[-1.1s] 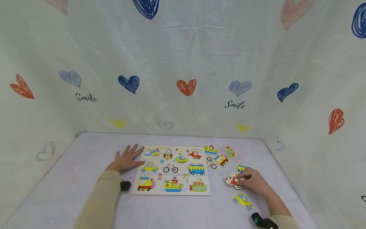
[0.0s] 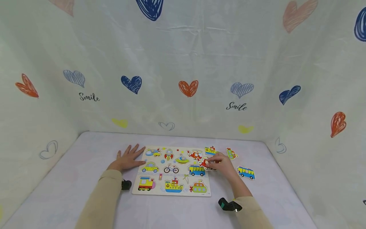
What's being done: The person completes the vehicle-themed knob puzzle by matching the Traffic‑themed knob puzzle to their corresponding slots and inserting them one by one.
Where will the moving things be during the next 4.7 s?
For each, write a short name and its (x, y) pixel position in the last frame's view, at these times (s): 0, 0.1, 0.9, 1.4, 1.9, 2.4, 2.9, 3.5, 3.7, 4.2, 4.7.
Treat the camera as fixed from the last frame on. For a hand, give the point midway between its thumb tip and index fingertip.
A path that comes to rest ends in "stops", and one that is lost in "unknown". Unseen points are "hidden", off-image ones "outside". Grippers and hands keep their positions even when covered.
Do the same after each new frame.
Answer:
red helicopter puzzle piece: (206, 163) (204, 162) (197, 153) (196, 153) stops
right hand: (205, 163) (203, 162) (196, 152) (194, 153) stops

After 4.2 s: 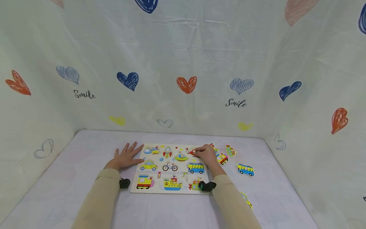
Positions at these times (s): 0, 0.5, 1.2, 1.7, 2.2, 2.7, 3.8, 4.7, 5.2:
yellow car puzzle piece: (246, 201) (246, 201) (246, 201) (246, 201) (246, 201) (243, 200) (237, 195) (200, 186) (183, 177)
right hand: (192, 152) (192, 152) (200, 153) (214, 167) (228, 184) (239, 196) (237, 197) (200, 183) (181, 176)

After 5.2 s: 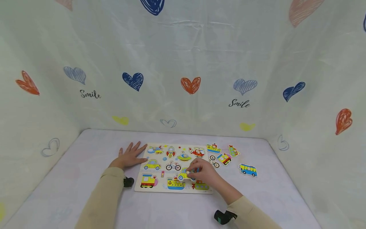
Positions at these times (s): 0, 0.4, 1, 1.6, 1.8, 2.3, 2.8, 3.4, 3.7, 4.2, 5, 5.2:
yellow car puzzle piece: (187, 176) (172, 169) (153, 166) stops
right hand: (184, 175) (169, 169) (155, 166) (148, 164) (148, 165) (148, 166) (149, 166) (150, 166) (149, 166) (153, 164) (179, 160) (185, 160)

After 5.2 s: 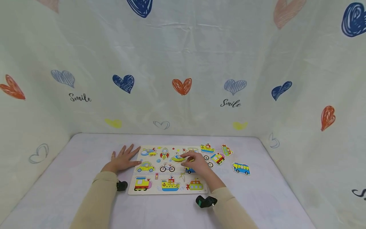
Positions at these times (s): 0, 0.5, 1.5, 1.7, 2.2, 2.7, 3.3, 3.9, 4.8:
right hand: (178, 161) (195, 161) (205, 162) (205, 162) (205, 163) (205, 162) (205, 162) (204, 162) (199, 161)

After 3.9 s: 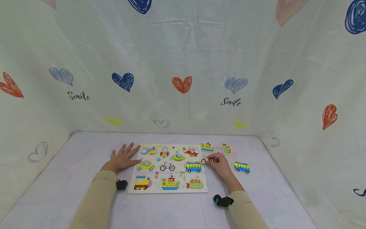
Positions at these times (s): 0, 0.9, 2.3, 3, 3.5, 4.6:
bicycle puzzle piece: (208, 160) (201, 158) (168, 165) stops
right hand: (205, 161) (199, 160) (164, 166) stops

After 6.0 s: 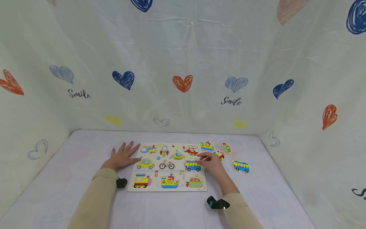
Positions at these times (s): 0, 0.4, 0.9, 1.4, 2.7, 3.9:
right hand: (195, 160) (210, 162) (228, 165) (238, 169) (243, 168) (238, 169)

